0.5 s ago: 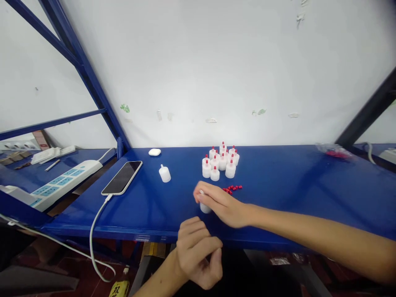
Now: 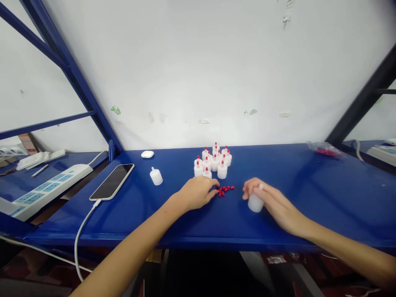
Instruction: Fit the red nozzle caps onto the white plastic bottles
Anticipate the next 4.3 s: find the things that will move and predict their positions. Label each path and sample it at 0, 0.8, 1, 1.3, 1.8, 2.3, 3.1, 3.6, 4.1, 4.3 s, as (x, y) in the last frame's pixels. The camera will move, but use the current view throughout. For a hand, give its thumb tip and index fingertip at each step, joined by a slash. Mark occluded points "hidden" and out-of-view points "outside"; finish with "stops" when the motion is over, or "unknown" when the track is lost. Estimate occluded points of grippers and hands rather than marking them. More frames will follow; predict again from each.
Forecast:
stack of white plastic nozzle bottles: (256, 200) (235, 167) (238, 172) (231, 173) (231, 176) (234, 160) (246, 161) (234, 167) (232, 173) (231, 174)
small red nozzle cap: (218, 191) (219, 168) (225, 174) (221, 173) (216, 172) (212, 171) hidden hidden hidden hidden
small red nozzle cap: hidden hidden hidden hidden hidden hidden (231, 187) (230, 173) (224, 171) (224, 172)
left hand: (216, 192)/(218, 188) (221, 172)/(223, 167) (224, 174)/(226, 174) (225, 177)/(228, 178) (223, 178)/(227, 175) (215, 173)/(215, 171) (230, 190)/(229, 185) (227, 176)/(231, 173) (223, 172)/(226, 169) (223, 172)/(226, 168)
right hand: (256, 186)/(249, 194) (233, 170)/(229, 170) (231, 186)/(227, 175) (222, 181)/(223, 176) (220, 176)/(230, 183) (233, 165)/(228, 158) (246, 153)/(240, 153) (234, 168)/(230, 170) (232, 174)/(229, 177) (230, 173)/(230, 178)

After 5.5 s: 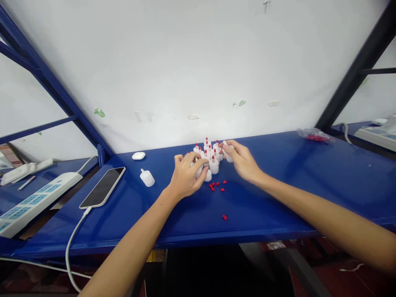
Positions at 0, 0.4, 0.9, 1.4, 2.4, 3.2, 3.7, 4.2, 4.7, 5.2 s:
stack of white plastic nozzle bottles: (227, 153) (228, 161) (222, 160) (222, 162) (223, 173) (226, 155) (230, 156) (226, 164) (218, 168) (222, 171)
small red nozzle cap: (225, 217) (230, 214) (243, 217) (228, 183) (213, 173) (203, 161) hidden hidden hidden hidden
small red nozzle cap: hidden hidden (201, 190) (201, 190) (201, 190) (201, 190) (201, 190) (202, 189) (211, 167) (211, 171)
left hand: (208, 170)/(210, 167) (227, 219)/(229, 216) (239, 224)/(246, 214) (227, 187)/(228, 186) (213, 176)/(217, 173) (202, 164)/(204, 160) (198, 167)/(202, 163) (203, 192)/(205, 194) (210, 167)/(208, 164) (215, 173)/(216, 171)
right hand: (224, 146)/(220, 149) (225, 151)/(223, 159) (221, 158)/(223, 169) (221, 160)/(223, 170) (213, 175)/(224, 180) (225, 156)/(220, 151) (220, 155)/(221, 158) (221, 154)/(224, 163) (213, 167)/(215, 175) (211, 170)/(219, 181)

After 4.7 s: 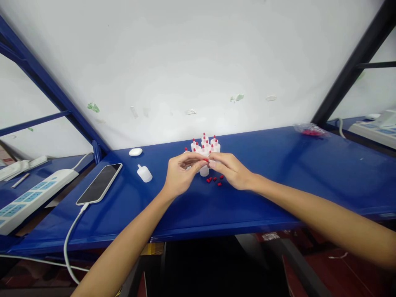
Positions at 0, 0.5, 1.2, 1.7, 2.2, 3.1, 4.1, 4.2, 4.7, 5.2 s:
stack of white plastic nozzle bottles: (215, 163) (218, 165) (223, 154) (219, 157) (217, 158) (217, 161) (214, 151) (214, 150) (211, 156) (223, 153)
stack of white plastic nozzle bottles: (145, 173) (145, 173) (145, 173) (145, 173) (145, 173) (195, 173) (206, 157) (206, 156) (205, 159) (223, 158)
small red nozzle cap: (207, 161) (208, 166) (184, 151) hidden hidden hidden hidden hidden hidden hidden
left hand: (206, 162)/(205, 159) (212, 167)/(213, 166) (185, 154)/(186, 152) (192, 158)/(195, 154) (191, 157)/(195, 154) (198, 183)/(200, 174) (201, 142)/(207, 142) (196, 142)/(202, 141) (190, 145)/(197, 144) (180, 157)/(180, 164)
right hand: (210, 162)/(212, 170) (208, 165)/(216, 175) (220, 156)/(213, 152) (218, 155)/(210, 158) (216, 157)/(209, 161) (212, 162)/(201, 159) (211, 152)/(199, 148) (212, 150)/(199, 147) (209, 158)/(198, 155) (218, 150)/(213, 149)

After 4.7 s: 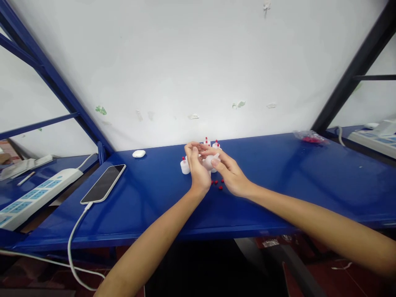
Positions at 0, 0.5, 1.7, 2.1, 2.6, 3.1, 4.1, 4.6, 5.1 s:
stack of white plastic nozzle bottles: (213, 160) (225, 157) (221, 160) (224, 163) (219, 167) (223, 166) (222, 165) (227, 155) (228, 160)
stack of white plastic nozzle bottles: (208, 163) (225, 162) (223, 164) (227, 167) (223, 171) (227, 170) (228, 162) (229, 159) (230, 164)
small red nozzle cap: (210, 184) (210, 184) (210, 184) (210, 184) (210, 162) (214, 157) (211, 163) hidden hidden
left hand: (194, 149)/(200, 148) (183, 160)/(183, 167) (189, 179)/(186, 171) (208, 188)/(212, 182) (213, 166)/(208, 166) (214, 158)/(215, 155) (214, 164)/(217, 163) (204, 168)/(206, 163) (213, 183)/(210, 183)
right hand: (212, 161)/(201, 158) (220, 154)/(215, 153) (215, 160)/(213, 156) (223, 153)/(218, 163) (214, 155)/(209, 160) (220, 154)/(215, 166) (213, 162)/(223, 172) (226, 144)/(221, 149) (225, 150)/(222, 161)

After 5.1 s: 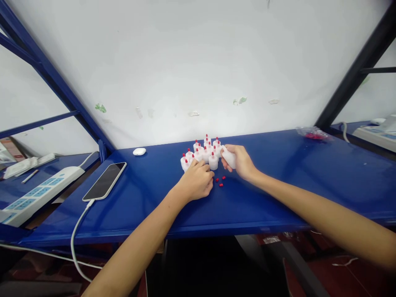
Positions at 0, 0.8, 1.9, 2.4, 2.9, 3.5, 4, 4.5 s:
stack of white plastic nozzle bottles: (229, 158) (224, 164) (235, 157) (230, 153) (225, 151) (226, 169) (223, 166) (226, 163)
small red nozzle cap: (213, 178) (215, 159) (205, 159) hidden hidden hidden hidden hidden
small red nozzle cap: (217, 180) (217, 180) (217, 180) (217, 180) (218, 178) (218, 162) (215, 162) (205, 152)
left hand: (214, 180)/(211, 180) (216, 162)/(217, 161) (202, 161)/(203, 158) (203, 161)/(204, 157) (218, 180)/(220, 177) (216, 163)/(217, 160) (217, 165)/(218, 160) (206, 156)/(203, 147)
right hand: (226, 148)/(223, 158) (220, 159)/(219, 168) (232, 150)/(224, 153) (228, 148)/(223, 149) (223, 153)/(221, 158) (222, 160)/(223, 173) (215, 161)/(222, 174) (218, 154)/(212, 155)

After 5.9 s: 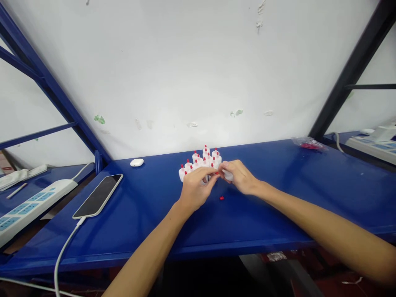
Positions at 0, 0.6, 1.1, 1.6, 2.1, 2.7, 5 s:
stack of white plastic nozzle bottles: (227, 175) (224, 176) (221, 177) (226, 163) (222, 178) hidden (210, 183)
small red nozzle cap: (222, 198) (222, 198) (222, 198) (220, 187) (218, 174) hidden (211, 171)
left hand: (219, 175)/(220, 174) (220, 181)/(222, 181) (217, 177)/(217, 177) (223, 196)/(220, 192) (217, 179)/(221, 177) (217, 185)/(226, 169) (247, 252)/(269, 266)
right hand: (223, 161)/(223, 180) (213, 178)/(220, 183) (218, 171)/(216, 167) (220, 162)/(217, 159) (219, 173)/(226, 186) (215, 182)/(220, 190) (215, 176)/(213, 176)

